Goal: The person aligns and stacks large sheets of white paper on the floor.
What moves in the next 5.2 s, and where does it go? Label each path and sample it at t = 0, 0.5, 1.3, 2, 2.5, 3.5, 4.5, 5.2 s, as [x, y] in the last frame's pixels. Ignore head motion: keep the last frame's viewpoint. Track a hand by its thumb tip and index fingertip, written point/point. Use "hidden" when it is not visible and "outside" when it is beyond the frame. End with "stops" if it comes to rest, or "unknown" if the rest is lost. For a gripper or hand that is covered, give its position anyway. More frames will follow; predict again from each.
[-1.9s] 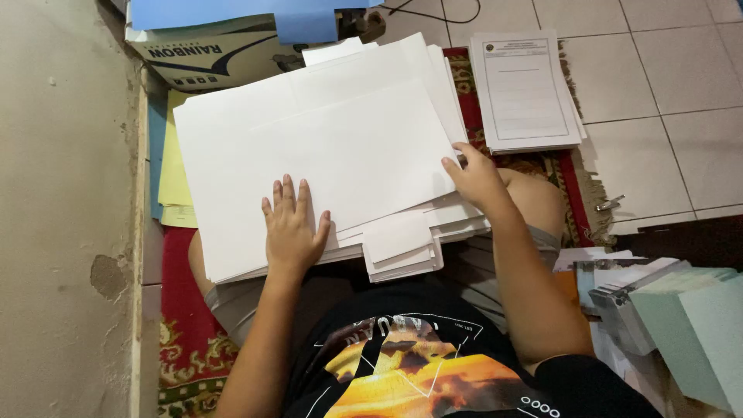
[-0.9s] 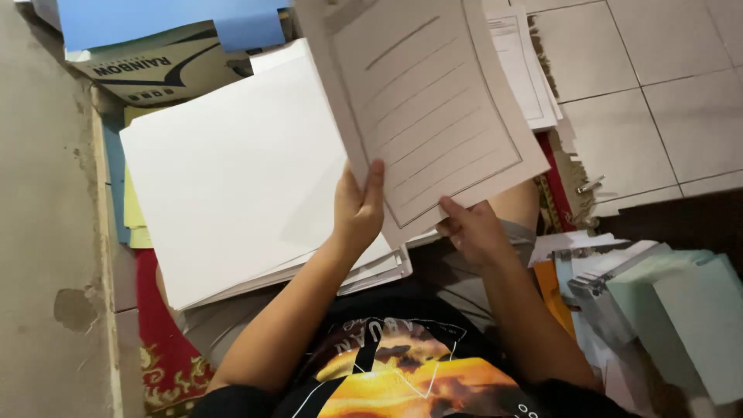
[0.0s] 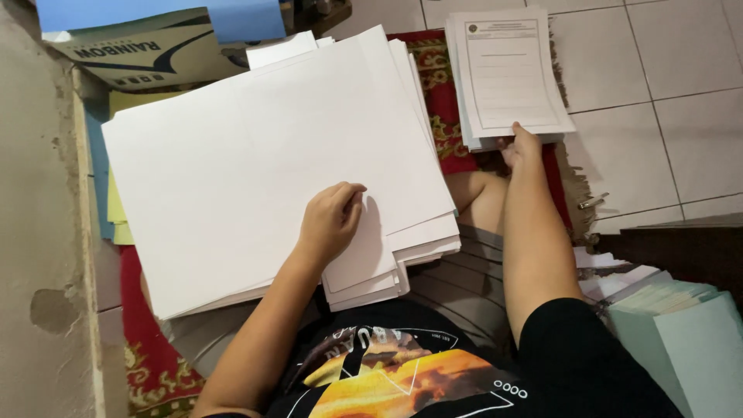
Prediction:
white printed paper folder: [511, 72] [489, 107] stops
left hand: [360, 196]/[366, 192] [352, 224]/[360, 210] [338, 283]/[324, 208] [330, 255]/[325, 214] [328, 244]/[322, 208] [334, 256]/[321, 211] [330, 250]/[316, 205] [327, 243]/[314, 203]
right hand: [513, 120]/[524, 125] [508, 163]/[501, 161] [367, 281]/[361, 242] [379, 238]/[372, 211] [379, 235]/[377, 216] [323, 239]/[319, 197] [318, 222]/[312, 184] [336, 223]/[332, 185]

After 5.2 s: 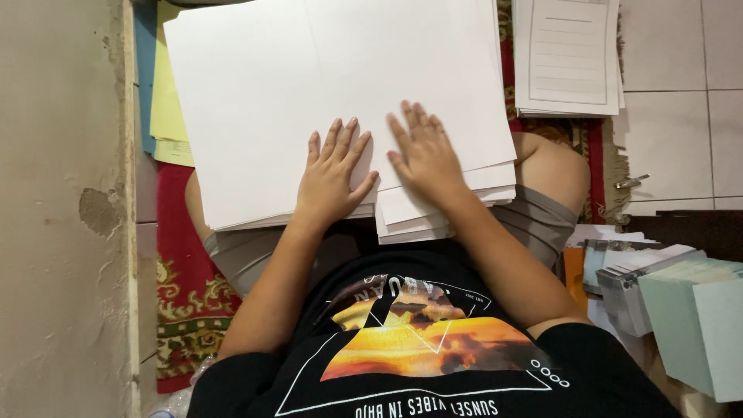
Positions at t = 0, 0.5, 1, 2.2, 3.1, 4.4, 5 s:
white paper folder with flaps: [341, 100] [341, 99] [341, 100] [344, 101] [343, 101] [332, 91] [281, 84]
left hand: [377, 175]/[369, 133] [377, 174]/[370, 134] [377, 174]/[370, 133] [377, 174]/[370, 134] [377, 174]/[370, 134] [404, 198]/[405, 153] [381, 185]/[404, 160]
right hand: [388, 157]/[388, 118] [379, 163]/[380, 121] [380, 160]/[383, 116] [411, 147]/[426, 106] [496, 156]/[514, 149] [478, 163]/[506, 119] [413, 182]/[413, 153]

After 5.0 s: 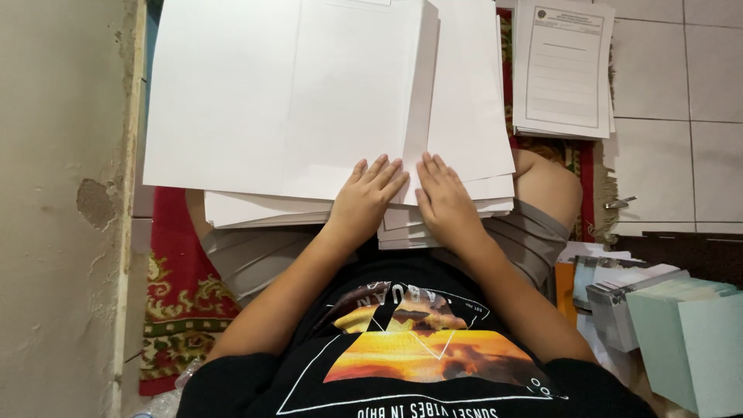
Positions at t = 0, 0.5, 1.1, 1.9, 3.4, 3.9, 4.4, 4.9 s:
white paper folder with flaps: [293, 91] [292, 91] [290, 92] [291, 93] [292, 93] [295, 95] [289, 97] [381, 157]
left hand: [383, 194]/[407, 171] [380, 200]/[405, 175] [382, 206]/[402, 176] [379, 205]/[401, 173] [386, 201]/[400, 162] [388, 197]/[402, 161] [390, 194]/[411, 171] [361, 268]/[391, 272]
right hand: [415, 192]/[416, 164] [406, 138]/[419, 102] [407, 105]/[421, 67] [407, 74]/[425, 37] [402, 155]/[418, 119] [408, 39]/[430, 4] [405, 131]/[414, 96] [580, 131]/[588, 104]

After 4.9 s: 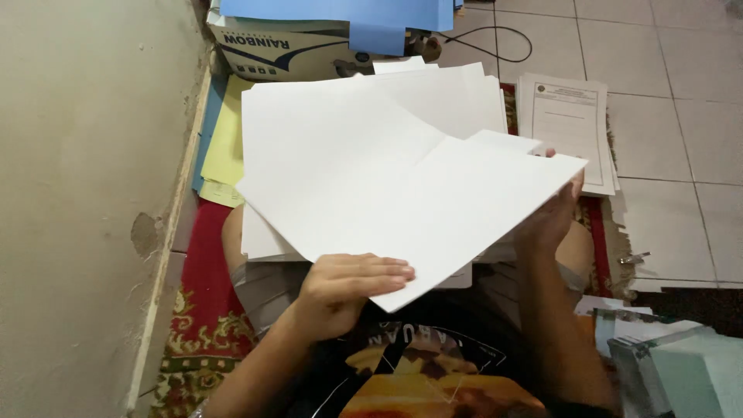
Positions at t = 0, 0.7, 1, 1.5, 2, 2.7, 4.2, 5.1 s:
white paper folder with flaps: [401, 197] [391, 163] [396, 166] [399, 167] [395, 169] stops
left hand: [383, 284]/[409, 289] [312, 137]/[306, 120] [319, 147]/[297, 119] [332, 150]/[319, 132] [335, 149]/[321, 133] [372, 148]/[361, 121] [367, 143]/[355, 117] [356, 212]/[328, 184]
right hand: [577, 182]/[582, 160] [470, 174]/[491, 146] [463, 177]/[488, 147] [461, 180]/[488, 151] [460, 180]/[488, 150] [452, 179]/[468, 151] [371, 144]/[379, 115] [456, 175]/[471, 149]

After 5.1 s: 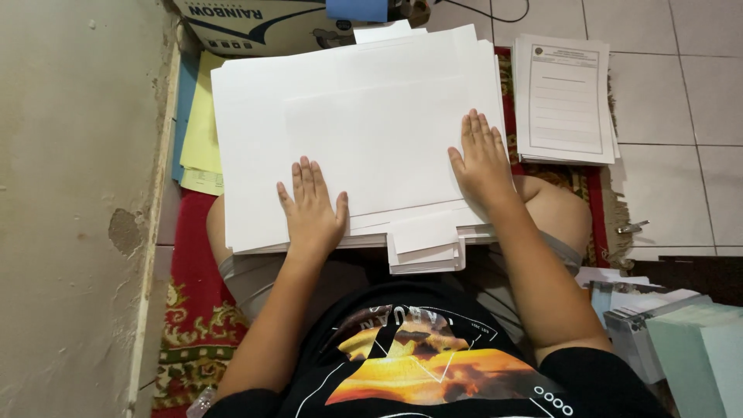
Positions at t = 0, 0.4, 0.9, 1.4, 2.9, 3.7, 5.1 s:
left hand: [345, 194]/[314, 166] [339, 152]/[301, 127] [373, 124]/[358, 94] [350, 126]/[325, 98] [340, 128]/[313, 101] [350, 119]/[325, 90] [345, 118]/[321, 91]
right hand: [450, 149]/[465, 120] [446, 142]/[463, 112] [377, 129]/[381, 95] [417, 106]/[437, 75] [440, 113]/[459, 81] [357, 127]/[360, 94] [435, 111]/[455, 79]

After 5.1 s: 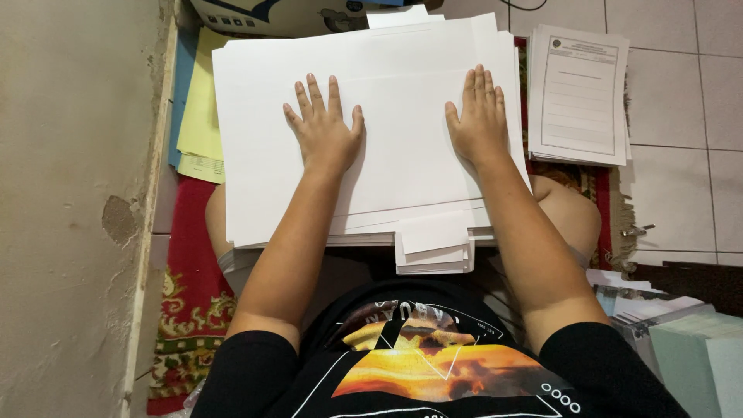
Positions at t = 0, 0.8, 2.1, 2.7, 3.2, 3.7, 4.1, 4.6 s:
white paper folder with flaps: [399, 143] [398, 142] [396, 142] [396, 145] [398, 148] [403, 153] [436, 148] [525, 83]
left hand: [356, 108]/[330, 77] [352, 107]/[331, 75] [365, 119]/[331, 82] [358, 124]/[342, 90] [349, 205]/[334, 171] [350, 211]/[338, 175] [399, 210]/[418, 179] [501, 129]/[509, 106]
right hand: [449, 104]/[472, 71] [372, 113]/[377, 75] [449, 108]/[472, 73] [428, 101]/[449, 67] [465, 194]/[493, 167] [511, 168]/[544, 146] [548, 175]/[531, 153] [544, 188]/[552, 198]

